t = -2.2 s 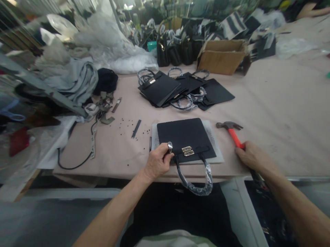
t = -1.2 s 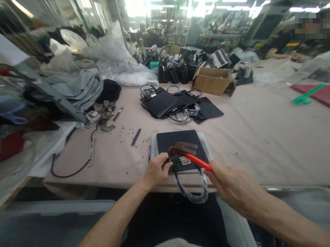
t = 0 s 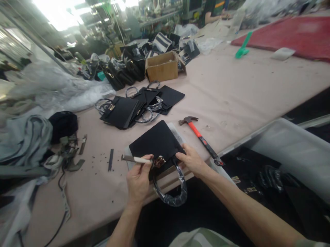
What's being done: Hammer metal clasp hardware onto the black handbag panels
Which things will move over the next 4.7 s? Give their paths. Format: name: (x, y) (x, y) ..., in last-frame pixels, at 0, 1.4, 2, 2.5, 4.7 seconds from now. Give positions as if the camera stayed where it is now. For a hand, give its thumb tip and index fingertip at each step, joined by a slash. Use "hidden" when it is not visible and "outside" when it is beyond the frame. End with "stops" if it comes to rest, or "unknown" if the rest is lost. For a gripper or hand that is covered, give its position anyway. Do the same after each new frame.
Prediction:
black handbag panel with wrapped handle: (156, 149) (147, 158) (145, 159) (145, 161) (142, 160)
two-pronged metal punch: (137, 160) (141, 152) (143, 149) (145, 150) (154, 154)
left hand: (149, 162)/(151, 157) (153, 156)/(155, 153) (153, 154)/(156, 152) (155, 156)/(157, 153) (157, 159)/(160, 157)
right hand: (177, 155)/(177, 152) (163, 164)/(163, 166) (161, 171)/(163, 171) (162, 169)/(164, 172) unknown

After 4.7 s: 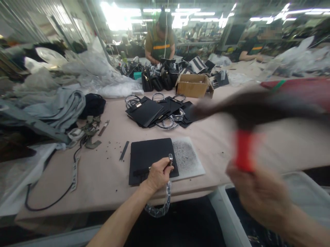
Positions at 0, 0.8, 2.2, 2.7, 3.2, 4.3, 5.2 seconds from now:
black handbag panel with wrapped handle: (153, 161) (153, 161) (153, 158) (152, 159) (152, 159) (159, 158) (159, 158)
two-pronged metal punch: (171, 160) (168, 162) (102, 164) stops
flat dark metal punch: (124, 151) (124, 151) (124, 151) (124, 151) (124, 151) (124, 151) (121, 158)
left hand: (170, 166)/(173, 165) (170, 166)/(173, 165) (140, 174)/(146, 172) (136, 177)/(141, 180) (131, 174)/(132, 166) (124, 159)/(126, 158) (124, 158)/(122, 157)

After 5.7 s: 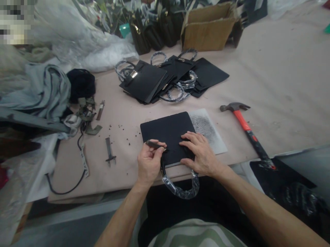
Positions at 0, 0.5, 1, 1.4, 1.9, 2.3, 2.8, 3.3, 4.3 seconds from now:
claw hammer with red and black handle: (249, 132) (249, 132) (249, 132) (249, 132) (249, 132) (250, 131) (268, 129) (252, 132) (236, 134)
flat dark metal punch: (156, 145) (156, 148) (160, 154) (160, 155) (167, 152) (168, 151) (170, 148) (170, 148) (168, 155)
left hand: (163, 146)/(158, 142) (163, 149)/(161, 147) (166, 154)/(164, 152) (166, 155)/(165, 153) (170, 153)/(172, 151) stops
right hand: (181, 159)/(180, 145) (182, 160)/(180, 145) (182, 160)/(180, 145) (182, 160)/(180, 145) (183, 159)/(182, 144) (241, 133)/(248, 134) (248, 141)/(244, 148) unknown

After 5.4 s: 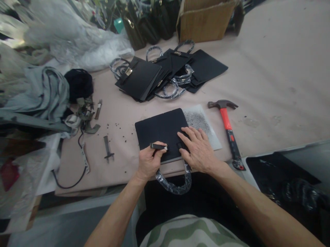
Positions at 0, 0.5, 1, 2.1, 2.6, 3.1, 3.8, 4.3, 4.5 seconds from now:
claw hammer with red and black handle: (229, 130) (229, 130) (235, 131) (227, 154) (232, 141) (235, 132) stops
flat dark metal punch: (158, 147) (161, 145) (165, 143) (167, 151) (167, 148) (167, 145) (138, 142) (122, 140) (122, 140)
left hand: (164, 148)/(165, 146) (166, 148)/(168, 146) (167, 148)/(169, 146) (170, 151)/(174, 149) unknown
right hand: (181, 148)/(178, 134) (198, 142)/(197, 131) (226, 131)/(231, 132) (218, 156)/(221, 160) unknown

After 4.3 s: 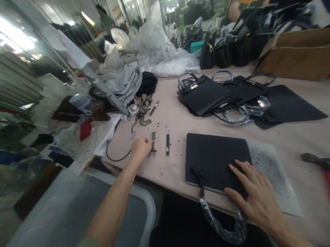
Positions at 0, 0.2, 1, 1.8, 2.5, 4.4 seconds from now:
flat dark metal punch: (168, 144) (168, 144) (169, 146) (172, 154) (171, 153) (175, 153)
left hand: (152, 141)/(150, 144) (157, 144)/(152, 147) (169, 147)/(164, 151) (177, 157)/(173, 153) (176, 156)/(172, 152) unknown

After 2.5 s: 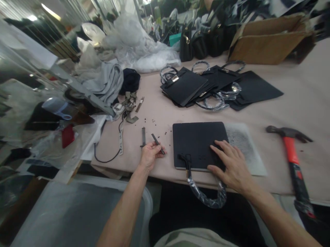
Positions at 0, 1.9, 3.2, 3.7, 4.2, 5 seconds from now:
thin round hole punch: hidden hidden (170, 153) (199, 149) (198, 149) (201, 152)
right hand: (209, 163)/(210, 147) (208, 166)/(210, 145) (208, 168)/(211, 148) (208, 169)/(211, 148) (207, 169)/(211, 148) (277, 169)/(284, 160)

